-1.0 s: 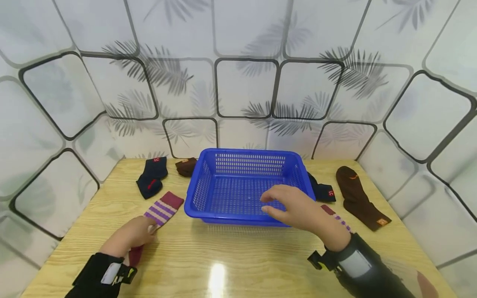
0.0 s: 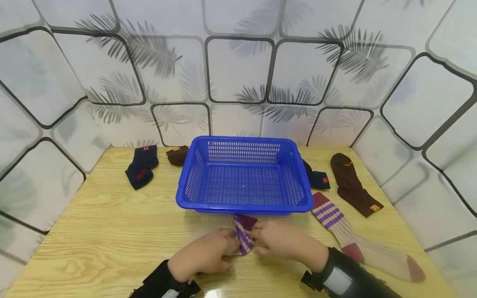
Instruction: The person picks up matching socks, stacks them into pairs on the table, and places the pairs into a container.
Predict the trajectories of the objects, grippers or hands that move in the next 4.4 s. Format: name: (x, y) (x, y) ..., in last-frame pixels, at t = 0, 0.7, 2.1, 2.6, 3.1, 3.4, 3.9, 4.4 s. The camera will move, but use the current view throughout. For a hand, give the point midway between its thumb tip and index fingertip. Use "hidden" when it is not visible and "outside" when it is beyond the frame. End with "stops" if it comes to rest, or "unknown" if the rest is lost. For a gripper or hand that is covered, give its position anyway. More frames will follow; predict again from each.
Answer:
beige sock with purple stripes: (358, 243) (358, 243) (347, 235) (321, 210) (268, 217) (247, 222) (239, 242) (241, 245)
left hand: (235, 254) (200, 236) (216, 242) (246, 230) (250, 241) (212, 227) (199, 236) (200, 235)
right hand: (253, 245) (278, 256) (328, 207) (331, 194) (288, 188) (302, 199) (294, 244) (296, 243)

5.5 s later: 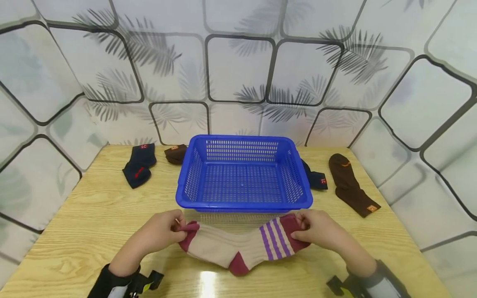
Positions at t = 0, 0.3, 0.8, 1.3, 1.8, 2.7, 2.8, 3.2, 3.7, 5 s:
beige sock with purple stripes: (238, 253) (244, 215) (246, 189) (245, 189) (244, 190) hidden hidden hidden hidden hidden
beige sock with purple stripes: (239, 248) (244, 210) (246, 185) stops
brown sock with orange logo: (175, 154) (175, 154) (175, 154) (175, 154) (175, 154) (175, 154) (175, 154) (173, 165) hidden (236, 248)
left hand: (186, 231) (189, 187) (215, 165) (211, 169) (210, 165) (188, 169) (188, 169) (179, 181) unknown
right hand: (295, 230) (305, 188) (281, 164) (278, 171) (281, 172) (290, 200) (289, 200) (286, 208) (276, 225) (263, 250)

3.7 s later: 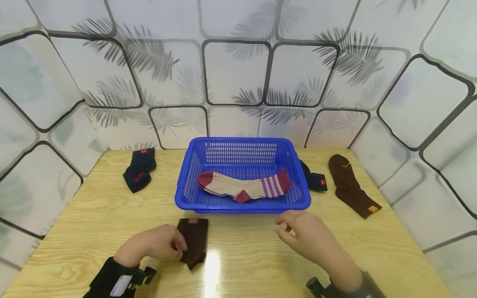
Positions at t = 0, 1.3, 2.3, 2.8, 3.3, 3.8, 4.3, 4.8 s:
brown sock with orange logo: hidden (233, 249) (243, 237) (247, 232) (248, 228) stops
right hand: (274, 226) (262, 252) (284, 236) (297, 231) (264, 241) (258, 240) (297, 222) (369, 196)

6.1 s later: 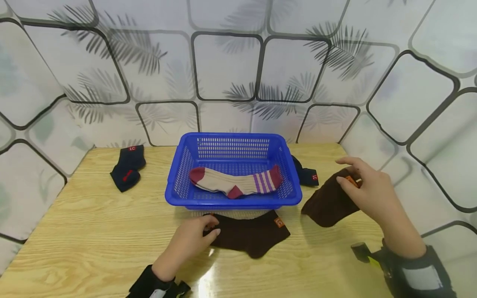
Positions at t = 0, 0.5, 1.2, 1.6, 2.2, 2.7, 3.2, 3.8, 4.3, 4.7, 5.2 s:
brown sock with orange logo: (246, 234) (246, 234) (246, 234) hidden hidden hidden (246, 238) (248, 233) (243, 175) (236, 171) (235, 185)
brown sock with orange logo: (332, 201) (294, 233) (263, 229) (251, 234) (246, 233) (246, 234) (246, 236) (248, 231) (243, 177) (237, 170) (236, 182)
left hand: (218, 228) (247, 220) (222, 215) (206, 219) (203, 225) (201, 227) (204, 226) (205, 208) (191, 162) (199, 155) (204, 168)
right hand: (337, 170) (294, 194) (286, 196) (281, 213) (276, 210) (282, 224) (280, 225) (283, 213) (292, 172) (271, 163) (267, 172)

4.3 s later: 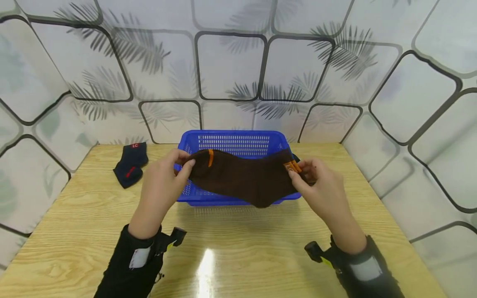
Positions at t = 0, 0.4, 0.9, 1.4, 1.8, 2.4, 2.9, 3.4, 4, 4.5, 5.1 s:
brown sock with orange logo: (244, 180) (238, 173) (236, 186) hidden hidden hidden hidden hidden hidden hidden hidden
brown sock with orange logo: (244, 177) (238, 170) (237, 181) stops
navy sock with red logo: (130, 165) (130, 165) (130, 165) (130, 165) (130, 165) (130, 165) (134, 168) (186, 228) (208, 242) (237, 233) (247, 233)
left hand: (193, 162) (201, 154) (206, 166) (224, 185) (224, 187) (158, 154) (154, 192) (218, 257) (247, 282) (224, 268) (242, 263)
right hand: (292, 173) (272, 162) (269, 172) (258, 183) (257, 186) (265, 177) (264, 196) (260, 206) (216, 237) (250, 244) (254, 250)

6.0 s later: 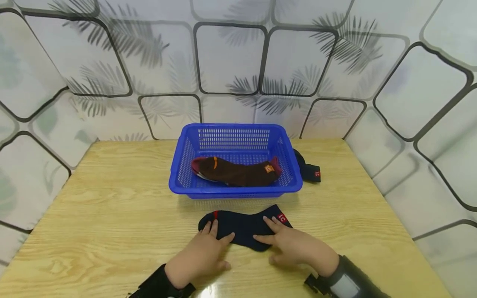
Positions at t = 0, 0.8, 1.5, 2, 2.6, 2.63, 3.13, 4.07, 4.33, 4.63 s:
navy sock with red logo: (308, 171) (308, 171) (306, 175) (325, 170) (305, 201) (303, 202) (280, 220) (251, 210) (253, 212) (256, 213)
left hand: (234, 251) (228, 253) (226, 252) (232, 239) (263, 221) (264, 221) (268, 225) (243, 191) (242, 189) (225, 195)
right hand: (261, 250) (311, 181) (316, 186) (337, 148) (312, 162) (309, 162) (279, 188) (262, 215) unknown

